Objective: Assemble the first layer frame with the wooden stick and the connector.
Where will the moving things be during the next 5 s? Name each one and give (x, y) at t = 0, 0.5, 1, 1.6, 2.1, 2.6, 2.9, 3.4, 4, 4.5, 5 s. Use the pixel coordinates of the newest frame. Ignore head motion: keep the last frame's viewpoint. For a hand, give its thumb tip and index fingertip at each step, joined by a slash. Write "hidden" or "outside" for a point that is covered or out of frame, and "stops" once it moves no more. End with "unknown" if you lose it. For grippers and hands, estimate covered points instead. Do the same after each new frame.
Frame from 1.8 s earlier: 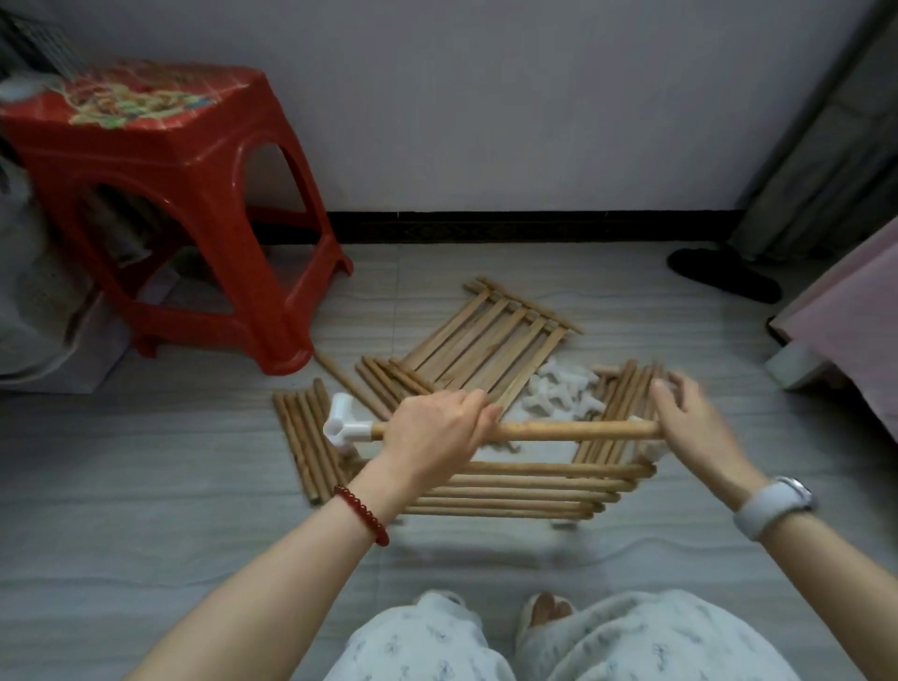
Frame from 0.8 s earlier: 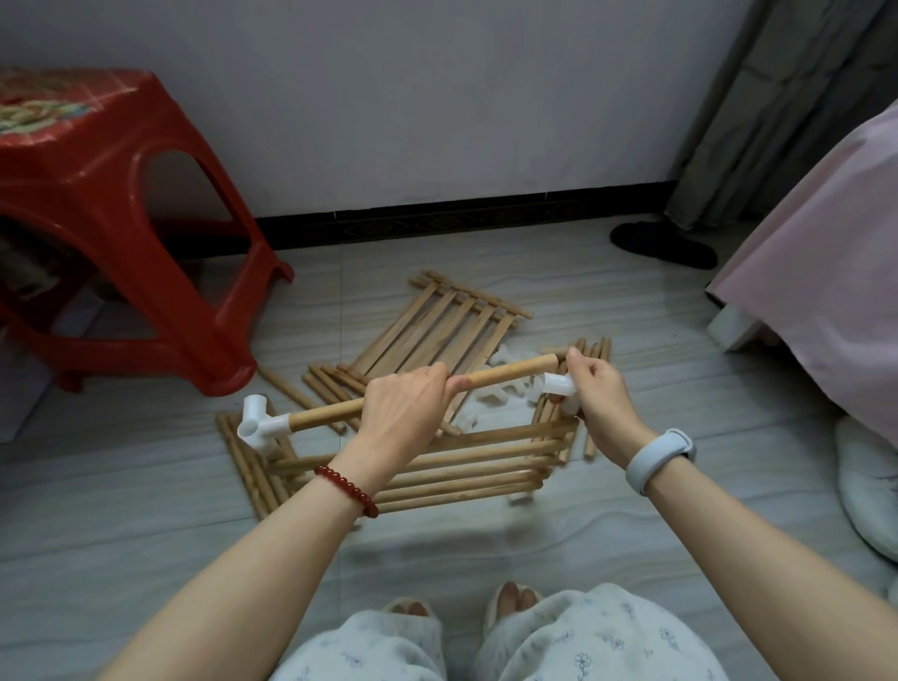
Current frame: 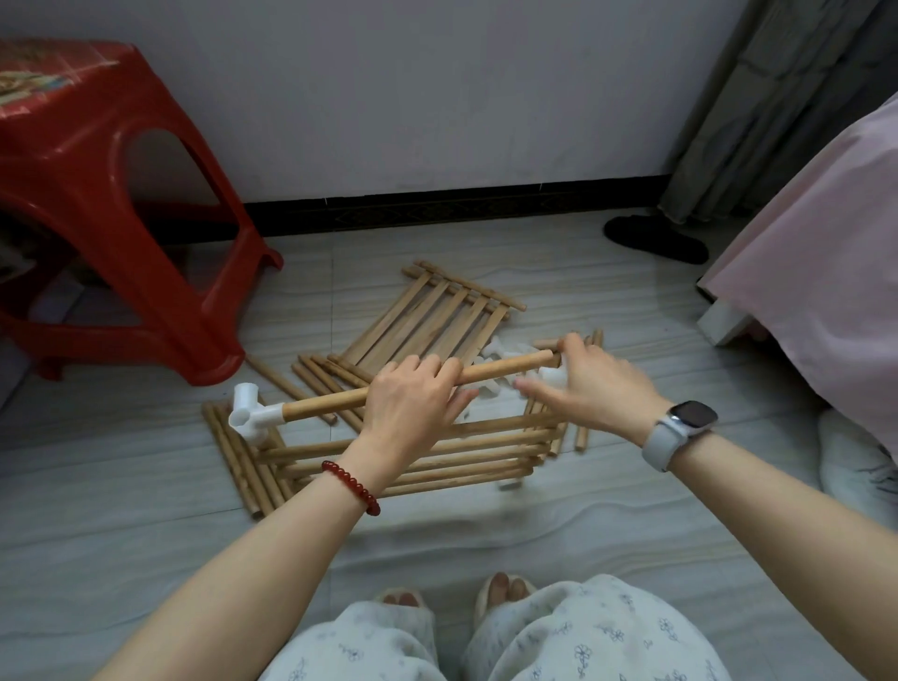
slatted wooden panel: (428, 456) (427, 452) (440, 455) (428, 447) (428, 446) (424, 444) (427, 445) (426, 446) (419, 445) (410, 453) (402, 443)
wooden stick: (421, 385) (415, 391) (419, 388) (415, 391) (413, 395) (406, 389) (407, 388) (404, 389) (394, 391) (389, 393) (383, 383)
white plastic three-way connector: (556, 372) (556, 378) (569, 372) (569, 359) (595, 315) (555, 363) (561, 354) (563, 347) (543, 349) (539, 363) (534, 341)
white plastic three-way connector: (251, 414) (250, 429) (257, 409) (255, 412) (246, 432) (236, 424) (236, 426) (232, 429) (227, 425) (221, 416) (218, 418)
left hand: (471, 379)/(449, 374) (466, 383)/(449, 376) (472, 385)/(455, 380) (472, 388)/(454, 381) (464, 394)/(447, 386) (457, 384)/(442, 376) (458, 383)/(443, 372) (460, 382)/(446, 367) (457, 384)/(444, 370) (450, 391)/(439, 377) (445, 364)/(439, 364)
right hand: (514, 373)/(553, 346) (530, 374)/(540, 341) (541, 388)/(545, 335) (537, 360)/(556, 336) (592, 263)/(597, 265) (561, 339)/(541, 337) (558, 333)/(553, 325) (558, 327)/(554, 321) (543, 322)/(533, 322) (540, 319)/(521, 339) (539, 429)/(524, 396)

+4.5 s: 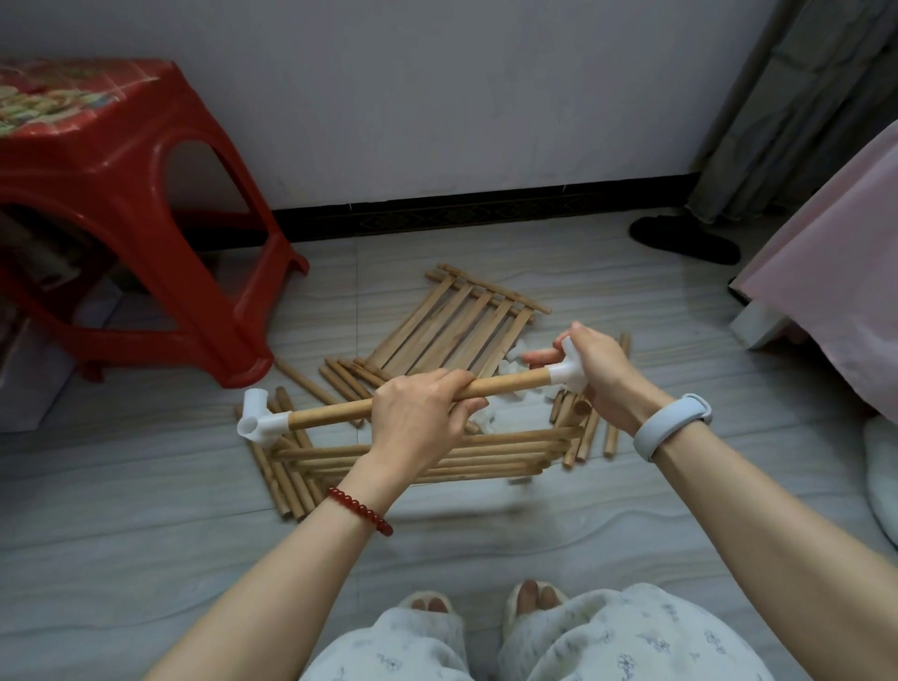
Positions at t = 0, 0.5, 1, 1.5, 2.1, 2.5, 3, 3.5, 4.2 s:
slatted wooden panel: (442, 458) (434, 448) (428, 431) (414, 474) (418, 486) (432, 483) (441, 467) (445, 459) (451, 452)
wooden stick: (421, 397) (415, 388) (358, 343) (275, 501) (304, 531) (316, 529) (322, 510) (326, 507) (331, 503)
white plastic three-way connector: (571, 368) (567, 346) (421, 289) (272, 414) (302, 477) (315, 472) (316, 459) (332, 450) (329, 441)
white plastic three-way connector: (260, 420) (257, 422) (205, 461) (295, 554) (328, 556) (331, 547) (340, 530) (344, 517) (346, 522)
white plastic three-way connector: hidden hidden hidden (573, 353) (568, 356) (580, 363) (582, 355) (569, 348) (591, 353)
left hand: (482, 396)/(470, 382) (477, 369)/(470, 369) (354, 295)/(390, 356) (275, 395)/(283, 403) (312, 432)/(295, 449) (300, 428)/(290, 442) (320, 417)/(322, 434) (314, 399)/(327, 426) (283, 390)/(316, 411)
right hand: (571, 324)/(553, 344) (572, 435)/(556, 402) (446, 351)/(461, 359) (301, 441)/(325, 425) (336, 481)/(375, 459) (340, 467)/(379, 461) (371, 434)/(408, 436) (368, 423)/(409, 432) (445, 411)/(458, 401)

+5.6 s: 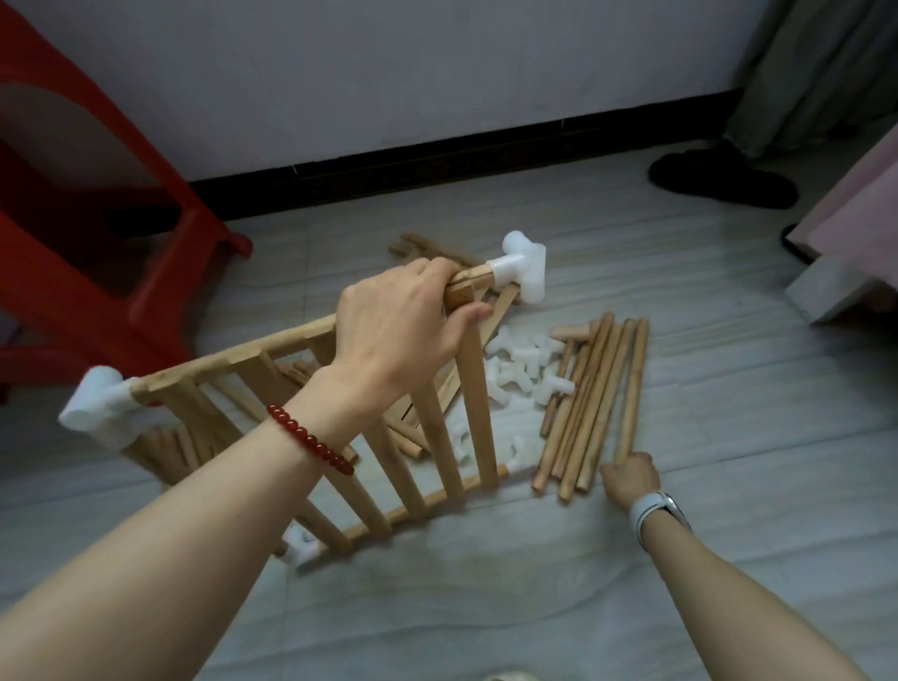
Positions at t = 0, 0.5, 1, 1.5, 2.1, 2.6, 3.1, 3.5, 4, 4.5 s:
slatted wooden panel: (358, 428) (291, 494) (321, 579) (330, 578) (259, 589) (227, 605) (297, 574) (338, 544) (319, 572) (336, 582)
wooden stick: (175, 470) (136, 641) (297, 667) (310, 650) (264, 649) (230, 653) (289, 634) (340, 596) (319, 627) (322, 644)
wooden stick: (633, 393) (697, 245) (598, 107) (319, 354) (351, 470) (315, 485) (292, 481) (315, 491) (309, 506) (307, 499)
white plastic three-way connector: (297, 546) (334, 649) (462, 630) (453, 622) hidden hidden hidden hidden hidden hidden
white plastic three-way connector: (521, 265) (248, 212) (50, 515) (113, 509) (96, 510) (73, 530) (89, 514) outside outside outside
white plastic three-way connector: (521, 456) (663, 427) (544, 391) (577, 395) (523, 373) (513, 385) (537, 365) (550, 354) (539, 393) (547, 439)
left hand: (491, 294)/(457, 274) (216, 334)/(232, 297) (48, 503)/(101, 472) (75, 450)/(113, 455) (57, 445)/(96, 469) (25, 459)/(67, 490) (10, 451)/(74, 461) (346, 500)/(328, 481) (338, 528)/(343, 481) (339, 514)/(343, 487)
right hand: (612, 472)/(630, 473) (648, 366)/(633, 376) (569, 334)/(584, 330) (299, 345)/(298, 347) (203, 505)/(228, 461) (119, 542)/(168, 501) (465, 351)/(464, 303) (515, 351)/(540, 389) (488, 409)/(546, 416) (569, 439)/(550, 454)

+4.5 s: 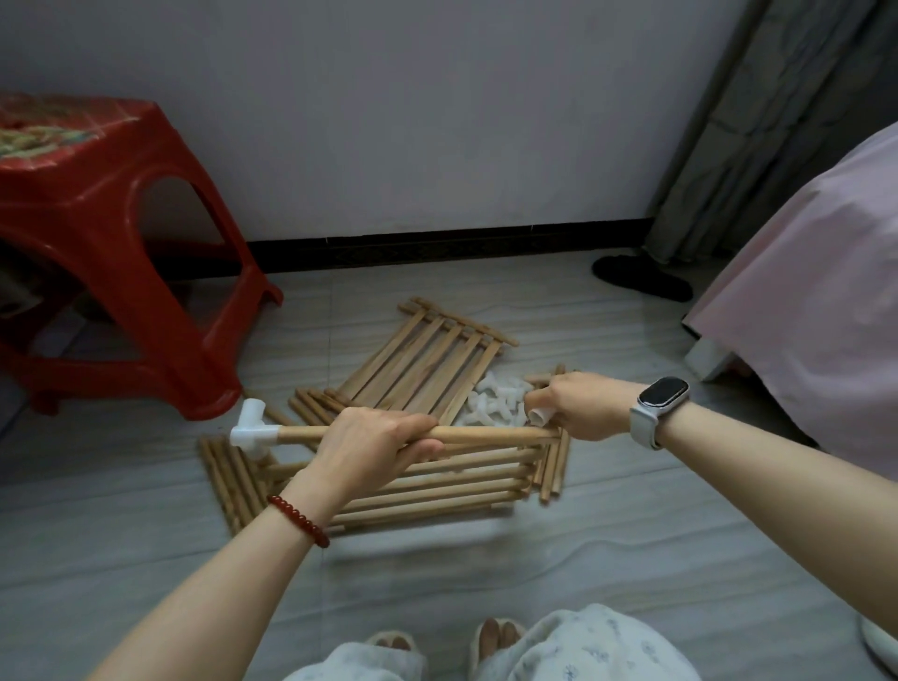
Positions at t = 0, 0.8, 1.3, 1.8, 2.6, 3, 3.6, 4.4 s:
slatted wooden panel: (428, 484) (426, 485) (431, 470) (428, 460) (377, 450) (399, 504) (419, 535) (421, 541)
wooden stick: (421, 517) (423, 519) (430, 513) (434, 505) (476, 486) (514, 500) (527, 515) (544, 501)
wooden stick: (418, 435) (422, 435) (418, 420) (382, 403) (245, 395) (254, 474) (263, 562) (266, 562)
white plastic three-way connector: hidden hidden hidden hidden (401, 529) hidden hidden (486, 568)
white plastic three-way connector: hidden hidden hidden hidden (565, 416) (582, 451) stops
white plastic three-way connector: (253, 428) (260, 427) (253, 433) (229, 441) (175, 465) (228, 525) (289, 593) (293, 596)
white plastic three-way connector: (539, 413) (547, 398) (577, 387) (530, 355) (296, 324) (249, 450) (252, 482) (254, 484)
left hand: (442, 437)/(434, 432) (451, 443)/(440, 431) (445, 416)/(428, 419) (409, 396)/(407, 392) (265, 340)/(291, 328) (231, 418)/(251, 429) (237, 453)/(252, 466) (247, 454)/(256, 470)
right hand: (550, 412)/(540, 421) (543, 399)/(538, 393) (567, 383)/(572, 380) (543, 331)/(532, 356) (378, 358)/(366, 339) (310, 455)/(328, 443) (303, 493)/(328, 484) (302, 501)/(327, 492)

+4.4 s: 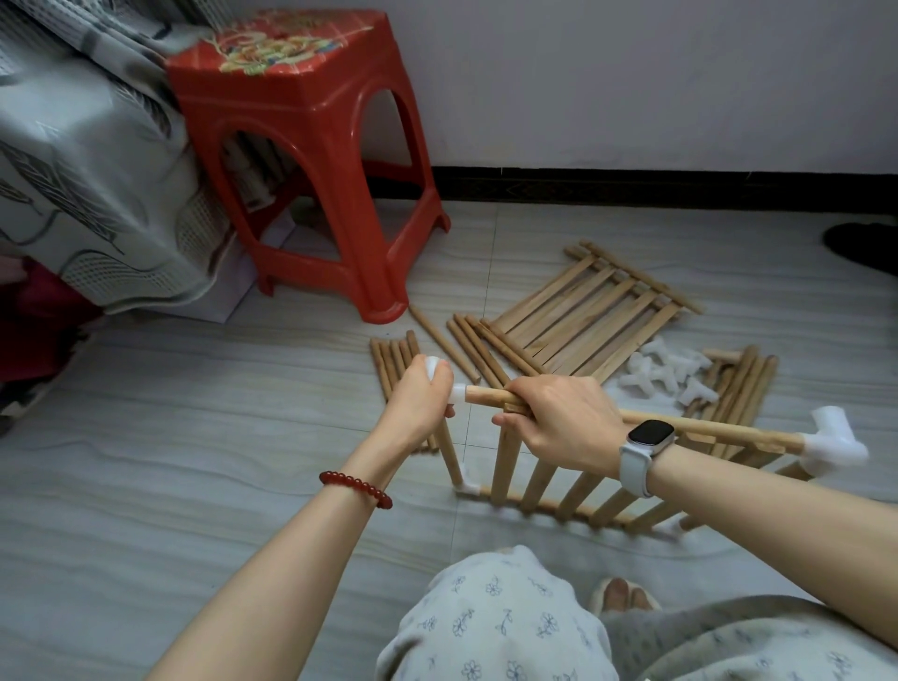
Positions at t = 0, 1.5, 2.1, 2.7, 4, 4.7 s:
slatted wooden panel: (596, 480) (616, 501) (617, 506) (621, 508) (623, 494) (645, 486)
wooden stick: (765, 484) (804, 495) (814, 495) (815, 490) (811, 490) (822, 493)
wooden stick: (448, 452) (464, 454) (468, 455) (471, 457) (475, 457) (481, 456)
white plastic three-way connector: (833, 442) (865, 477) (873, 478) (876, 474) (877, 467) (890, 463)
white plastic three-way connector: (467, 489) (486, 482) (489, 485) (493, 485) (496, 486) (506, 481)
white plastic three-way connector: (442, 383) (473, 410) (480, 413) hidden (486, 414) hidden
left hand: (440, 356)/(444, 372) (449, 369)/(462, 365) (456, 370)/(467, 368) (464, 370)/(470, 373) (454, 353)/(462, 361) (480, 367)/(483, 392)
right hand: (489, 408)/(510, 408) (497, 415)/(506, 411) (504, 418)/(510, 417) (505, 424)/(510, 418) (501, 414)/(511, 421) (497, 413)/(504, 412)

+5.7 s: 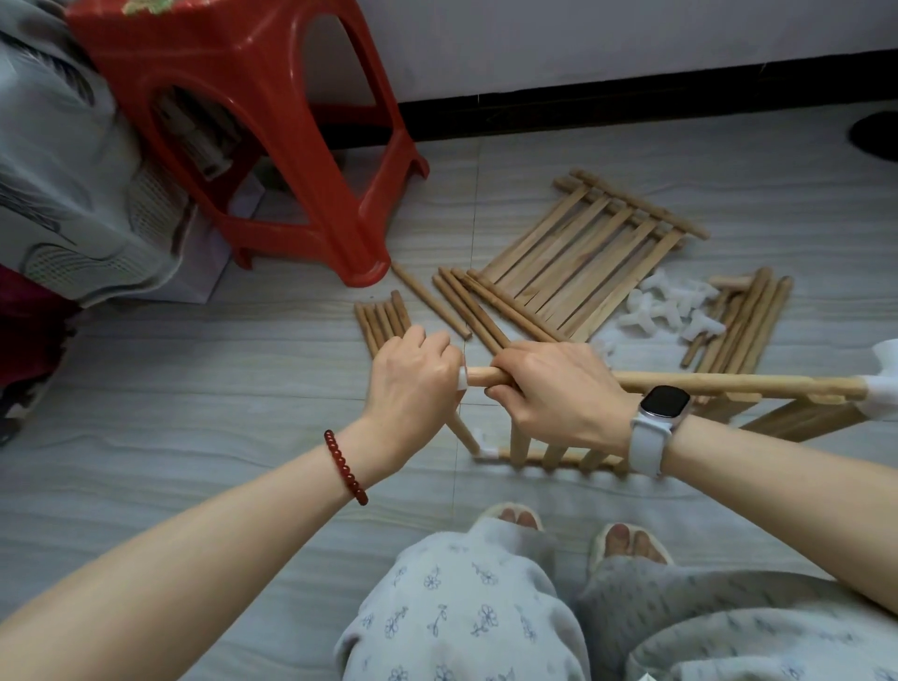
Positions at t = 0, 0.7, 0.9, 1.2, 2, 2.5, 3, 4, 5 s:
slatted wooden panel: (617, 435) (620, 423) (632, 427) (626, 431) (630, 452) (522, 391) (188, 405) (267, 465) (280, 467)
wooden stick: (811, 421) (802, 408) (836, 401) (829, 414) (780, 451) (689, 355) (303, 299) (342, 393) (345, 389)
wooden stick: (460, 428) (471, 426) (468, 422) (464, 425) (457, 471) (302, 464) (21, 482) (181, 541) (196, 537)
white plastic three-way connector: hidden hidden hidden hidden (726, 520) (418, 401) (159, 300) (234, 366) (266, 361)
white plastic three-way connector: (883, 383) (887, 358) (896, 362) outside hidden hidden (374, 346) (396, 451) (406, 442)
white plastic three-way connector: (485, 452) (492, 452) (492, 448) (486, 446) (481, 508) (365, 458) (19, 411) (137, 470) (158, 470)
white plastic three-way connector: (462, 374) (478, 373) (454, 368) (462, 384) (470, 407) (295, 389) (260, 515) (230, 620) (242, 613)
short wooden stick: (404, 317) (404, 317) (404, 317) (404, 317) (404, 317) (404, 317) (404, 317) (418, 338) (443, 363)
left hand: (436, 373)/(434, 382) (463, 369)/(470, 356) (483, 392)/(478, 316) (453, 334)/(462, 361) (461, 321)/(470, 371) (306, 293)/(322, 335) (38, 512)/(65, 510) (343, 469)/(315, 439) (367, 482)/(379, 450)
right hand: (479, 372)/(484, 368) (490, 381)/(491, 363) (555, 387)/(549, 358) (559, 407)/(578, 392) (787, 331)/(826, 313) (775, 276)/(759, 291) (358, 334)/(347, 332) (413, 373)/(425, 358) (417, 340)/(413, 347)

